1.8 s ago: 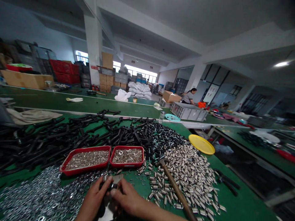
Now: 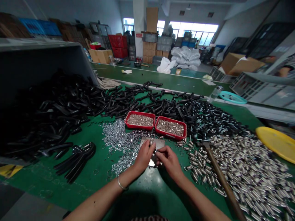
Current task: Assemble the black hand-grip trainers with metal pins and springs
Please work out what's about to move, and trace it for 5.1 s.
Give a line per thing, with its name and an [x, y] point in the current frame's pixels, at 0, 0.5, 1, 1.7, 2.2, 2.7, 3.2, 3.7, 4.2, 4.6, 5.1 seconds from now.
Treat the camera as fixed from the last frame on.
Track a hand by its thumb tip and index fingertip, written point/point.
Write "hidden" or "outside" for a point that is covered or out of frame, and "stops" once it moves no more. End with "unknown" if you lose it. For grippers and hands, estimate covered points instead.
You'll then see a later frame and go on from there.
wooden-handled hammer: [220, 175] [220, 175] [218, 167] [192, 168] [187, 162] [178, 159] [173, 159] [175, 157] [178, 161] [180, 163] [180, 163]
black grip handle with spring slot: [152, 153] [149, 148] [149, 148] [149, 148] [149, 148] [150, 149] [156, 150] [165, 166] [170, 166] [168, 160] [161, 172]
black hooked grip handle: hidden hidden hidden hidden hidden hidden hidden hidden [102, 102] [154, 156] [148, 165]
adjusting screw with black knob and spring: [154, 150] [156, 144] [156, 144] [156, 143] [157, 144] hidden hidden hidden hidden hidden hidden
left hand: [155, 143]/[154, 147] [164, 130]/[164, 131] [162, 127]/[164, 127] [155, 136]/[155, 136] [152, 141]/[151, 142] [154, 156]/[151, 136] [162, 157]/[154, 139] [118, 110]/[122, 105] [104, 103]/[104, 106] [156, 169]/[157, 148] [155, 146]/[157, 151]
right hand: [158, 152]/[160, 153] [196, 153]/[193, 151] [214, 161]/[210, 152] [190, 163]/[188, 156] [179, 157]/[179, 159] [168, 151]/[169, 153] [164, 146]/[160, 146] [169, 148]/[165, 151] [173, 147]/[169, 151] [168, 138]/[162, 142] [162, 151]/[164, 155]

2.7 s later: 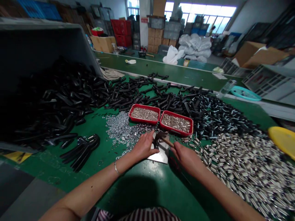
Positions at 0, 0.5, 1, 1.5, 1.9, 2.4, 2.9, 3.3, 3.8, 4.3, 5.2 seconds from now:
black grip handle with spring slot: [153, 144] [161, 145] [168, 162] [174, 162] [173, 156] [165, 167] [162, 169] [162, 164] [159, 166] [155, 171] [150, 154]
black hooked grip handle: hidden hidden hidden [105, 93] [159, 152] [152, 160] [152, 161] [155, 151] [155, 151] [155, 155] [148, 145]
left hand: [158, 151]/[155, 131] [166, 153]/[159, 134] [122, 103]/[125, 97] [107, 94]/[107, 97] [162, 166]/[162, 144] [160, 142]/[162, 147] [165, 143]/[163, 148] [162, 146]/[163, 147] [163, 152]/[160, 147] [166, 169]/[158, 155] [168, 118]/[168, 120]
right hand: [173, 148]/[174, 150] [169, 142]/[164, 142] [175, 145]/[169, 147] [179, 144]/[173, 148] [175, 135]/[168, 139] [167, 147]/[169, 151] [167, 149]/[168, 153] [167, 151]/[166, 152] [165, 154]/[163, 158] [164, 158]/[159, 156] [175, 122]/[175, 123]

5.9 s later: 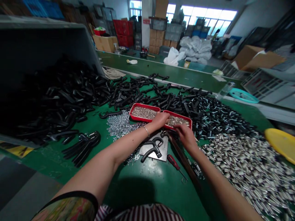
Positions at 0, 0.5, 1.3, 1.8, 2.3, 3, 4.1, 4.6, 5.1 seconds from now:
wooden-handled hammer: [183, 160] [183, 160] [183, 160] [184, 158] [189, 161] [185, 159] [205, 165] stops
red-handled screwdriver: [176, 166] [176, 166] [176, 166] [176, 166] [176, 166] hidden [175, 155] [174, 133] [166, 131]
black grip handle with spring slot: [150, 152] [150, 152] [150, 152] [153, 151] [154, 151] [155, 152] [151, 145] [149, 148] [150, 148]
black hooked grip handle: [149, 143] [149, 143] [152, 143] [155, 143] [157, 143] [154, 144] [160, 148] stops
small metal pin: [174, 127] [162, 143] [160, 138] hidden hidden hidden hidden hidden hidden
left hand: [169, 119]/[168, 119] [160, 114]/[159, 115] [154, 140]/[152, 141] [156, 143]/[154, 142] [158, 144]/[155, 144] [154, 150]/[153, 130] [153, 145]/[153, 137] stops
right hand: [175, 129]/[173, 127] [165, 139]/[166, 143] [163, 139]/[164, 139] [172, 145]/[176, 142] [179, 152]/[177, 148] [174, 153]/[173, 150] [179, 159]/[178, 156] [174, 131]/[174, 131] [163, 130]/[164, 131]

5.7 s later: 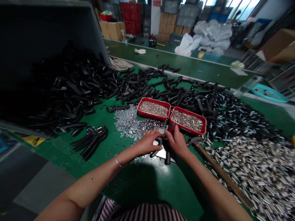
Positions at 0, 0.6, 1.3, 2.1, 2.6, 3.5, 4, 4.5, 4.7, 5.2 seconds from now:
wooden-handled hammer: [220, 171] [220, 171] [220, 171] [220, 171] [220, 171] [220, 171] [233, 173] [205, 164] [198, 164] [201, 180]
red-handled screwdriver: [169, 131] [188, 148] [182, 151] stops
left hand: [161, 148]/[164, 137] [162, 148]/[162, 137] [150, 105]/[151, 107] [155, 132]/[155, 133] [163, 140]/[162, 141] [164, 145]/[164, 143] [162, 149]/[164, 138] [159, 152]/[156, 150] [160, 151]/[158, 151] [154, 115]/[155, 114]
right hand: [166, 132]/[169, 132] [187, 147]/[189, 146] [162, 111]/[162, 112] [169, 139]/[169, 141] [167, 141]/[166, 141] [179, 148]/[175, 145] [214, 159]/[215, 158] [190, 157]/[190, 159] [184, 154]/[184, 158] [199, 163]/[191, 168]

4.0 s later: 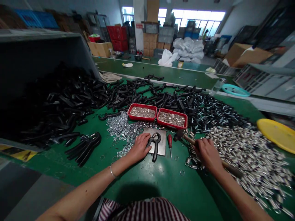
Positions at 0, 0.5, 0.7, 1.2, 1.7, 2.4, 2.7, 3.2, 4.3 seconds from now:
wooden-handled hammer: [210, 153] [184, 148] [179, 149] [183, 162] [188, 170] [186, 164] [187, 164] [187, 164] [179, 141]
left hand: [152, 145]/[153, 136] [149, 148]/[147, 147] [151, 147]/[149, 148] [142, 116]/[143, 116] [140, 111]/[139, 111] [158, 130]/[158, 131] [160, 130]/[160, 131] [161, 132]/[159, 133] [151, 145]/[154, 145]
right hand: [195, 145]/[196, 146] [173, 145]/[174, 147] [168, 144]/[169, 148] [180, 149]/[176, 155] [185, 154]/[182, 156] [182, 148]/[178, 150] [182, 148]/[178, 150] [181, 148]/[177, 150] [170, 136]/[172, 143]

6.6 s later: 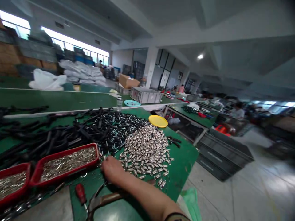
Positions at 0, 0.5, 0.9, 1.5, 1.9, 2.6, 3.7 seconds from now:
adjusting screw with black knob and spring: hidden [87, 170] [55, 209] outside outside outside [40, 211]
right hand: [102, 168]/[104, 167] [79, 180]/[85, 174] [45, 200]/[55, 196] [40, 208]/[47, 207] [36, 216]/[40, 213] [33, 218]/[36, 211] [40, 203]/[40, 201]

